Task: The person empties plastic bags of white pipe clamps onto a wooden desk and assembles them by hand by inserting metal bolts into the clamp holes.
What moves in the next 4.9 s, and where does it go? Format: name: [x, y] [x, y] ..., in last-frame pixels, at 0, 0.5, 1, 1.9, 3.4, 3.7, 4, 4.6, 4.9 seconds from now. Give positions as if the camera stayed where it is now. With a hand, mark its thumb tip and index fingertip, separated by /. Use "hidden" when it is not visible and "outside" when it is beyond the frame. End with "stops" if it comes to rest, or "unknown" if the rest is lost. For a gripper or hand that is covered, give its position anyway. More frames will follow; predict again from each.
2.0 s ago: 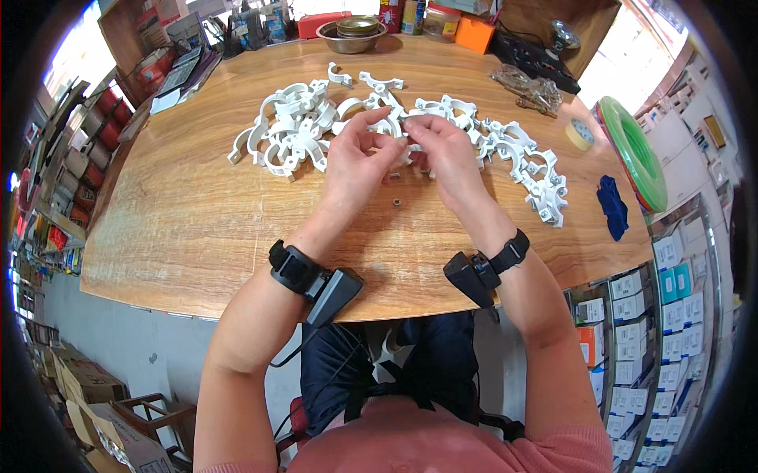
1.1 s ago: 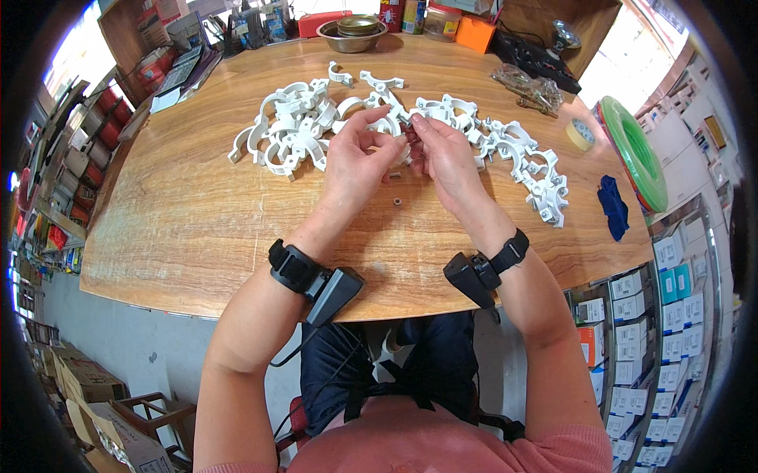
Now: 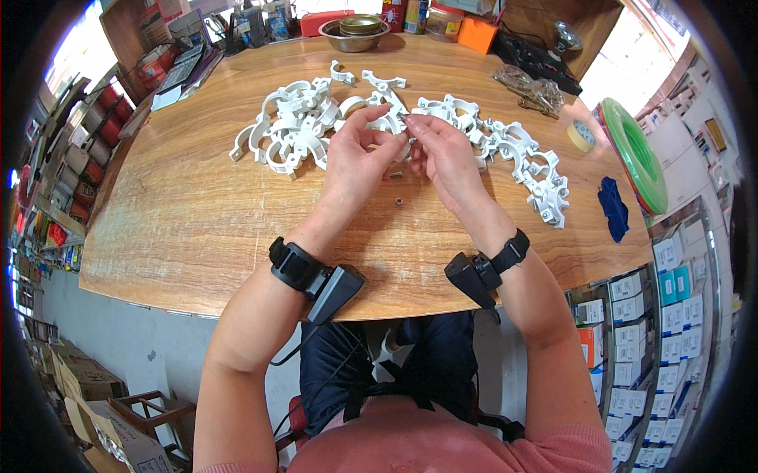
white pipe clamp half: [391, 132] [354, 121] [371, 148] [381, 152] [352, 154] [379, 157] [362, 161] [362, 164] [344, 173]
bunch of white pipe clamps: [527, 167] [527, 167] [527, 167] [527, 167] [527, 167] [527, 167] [528, 170] [502, 142] [502, 142]
left hand: [401, 137]/[387, 110] [366, 116]/[357, 99] [368, 121]/[381, 114] [386, 118]/[404, 127] [363, 116]/[374, 118] [381, 130]/[388, 127] [375, 136]/[382, 134] [371, 168]/[370, 161] [359, 180]/[353, 170]
right hand: [410, 125]/[404, 128] [395, 177]/[393, 174] [409, 169]/[409, 168] [417, 127]/[409, 127] [414, 160]/[415, 157] [550, 203]/[568, 150] [526, 223]/[555, 169] [534, 145]/[544, 128] [565, 138]/[563, 121]

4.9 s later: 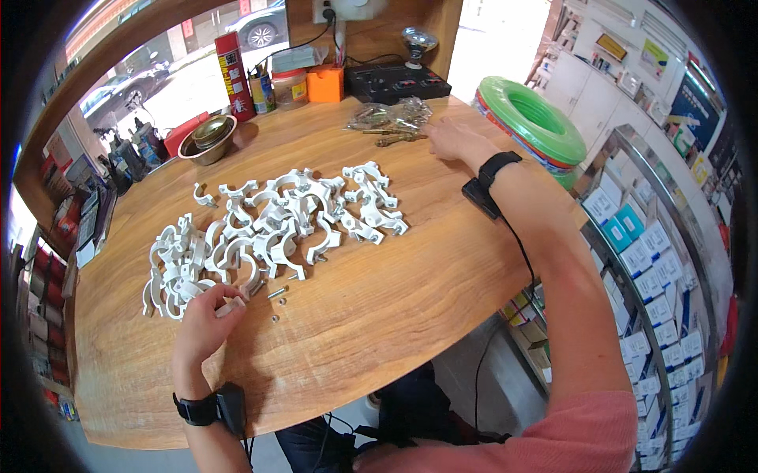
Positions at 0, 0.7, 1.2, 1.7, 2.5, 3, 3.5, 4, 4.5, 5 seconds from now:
white pipe clamp half: [227, 307] [234, 319] [232, 311] [232, 308] [193, 294] [200, 301] [213, 306] [198, 301] [212, 310] [212, 311]
white pipe clamp half with centre socket: [249, 270] [249, 270] [249, 270] [249, 270] [251, 266] [250, 250] [207, 254] [193, 260] [224, 267] [227, 264]
bunch of brass fittings: [399, 138] [381, 141] [388, 172] [392, 176] [390, 187] stops
left hand: [240, 310]/[235, 299] [247, 323]/[242, 311] [245, 317]/[239, 304] [245, 315]/[241, 301] [178, 260]/[188, 252] [174, 257]/[189, 254] [185, 261]/[201, 256] [166, 258]/[176, 260] [187, 290]/[199, 250] [183, 286]/[199, 251]
right hand: [442, 153]/[436, 135] [389, 151]/[381, 135] [417, 208]/[407, 180] [401, 195]/[418, 187] [267, 290]/[268, 279] [255, 278]/[254, 268] [238, 298]/[232, 295] [225, 311]/[221, 304] [223, 304]/[217, 279] [224, 301]/[219, 278]

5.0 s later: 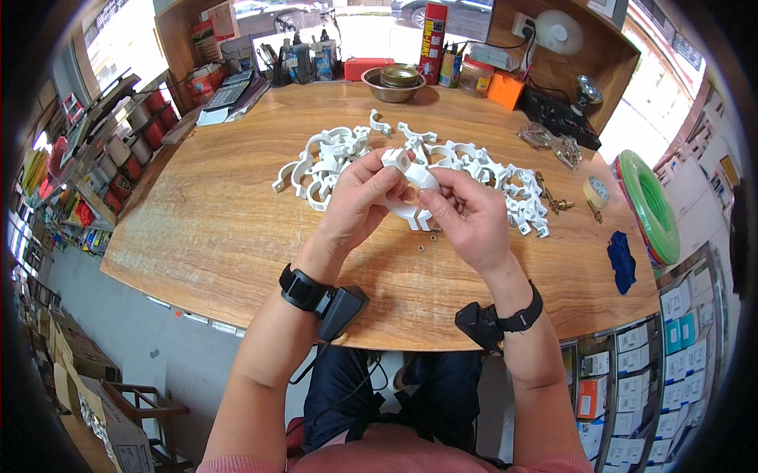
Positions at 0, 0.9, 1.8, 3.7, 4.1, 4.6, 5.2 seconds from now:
white pipe clamp half: [397, 203] [395, 203] [368, 193] hidden [424, 160] [414, 177] [407, 186]
white pipe clamp half with centre socket: [419, 177] [415, 177] [378, 192] hidden [447, 145] [432, 170] [433, 196]
silver metal bolt: hidden hidden [433, 210] hidden [464, 150] [442, 172] [437, 168]
left hand: [391, 167]/[412, 151] [394, 169]/[410, 159] [339, 154]/[375, 153] [470, 152]/[455, 141] [442, 176]/[428, 152] [429, 187]/[422, 161] [426, 183]/[426, 162]
right hand: [423, 199]/[425, 180] [419, 198]/[421, 181] [444, 218]/[445, 210] [488, 179]/[487, 145] [474, 158]/[470, 145] [445, 168]/[442, 160] [443, 171]/[445, 157]

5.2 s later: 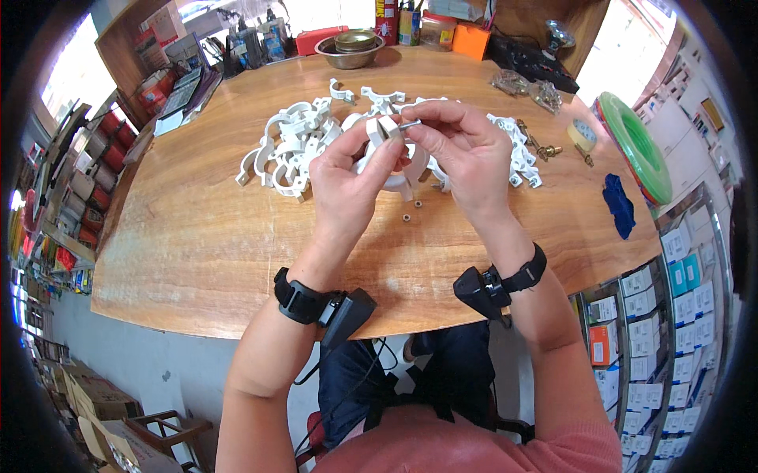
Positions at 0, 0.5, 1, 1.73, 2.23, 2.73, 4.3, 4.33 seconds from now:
white pipe clamp half: [377, 151] [383, 152] [369, 143] [396, 162] [388, 179] [384, 181] [383, 206] [383, 206]
white pipe clamp half with centre socket: [409, 158] [412, 158] [385, 141] [408, 164] [400, 181] [391, 181] [395, 204] [395, 204]
silver metal bolt: [409, 125] [400, 131] [390, 125] [399, 126] [390, 132] [388, 140] [414, 170] [414, 170]
left hand: [399, 145]/[395, 121] [408, 157]/[397, 124] [390, 143]/[373, 107] [386, 132]/[393, 118] [378, 129]/[392, 130] [375, 133]/[394, 137] [393, 162]/[405, 168] [393, 161]/[406, 167]
right hand: [416, 127]/[416, 111] [417, 132]/[414, 119] [392, 146]/[399, 117] [412, 126]/[402, 110] [397, 131]/[390, 129] [399, 128]/[387, 132] [420, 176]/[416, 163] [419, 177]/[415, 163]

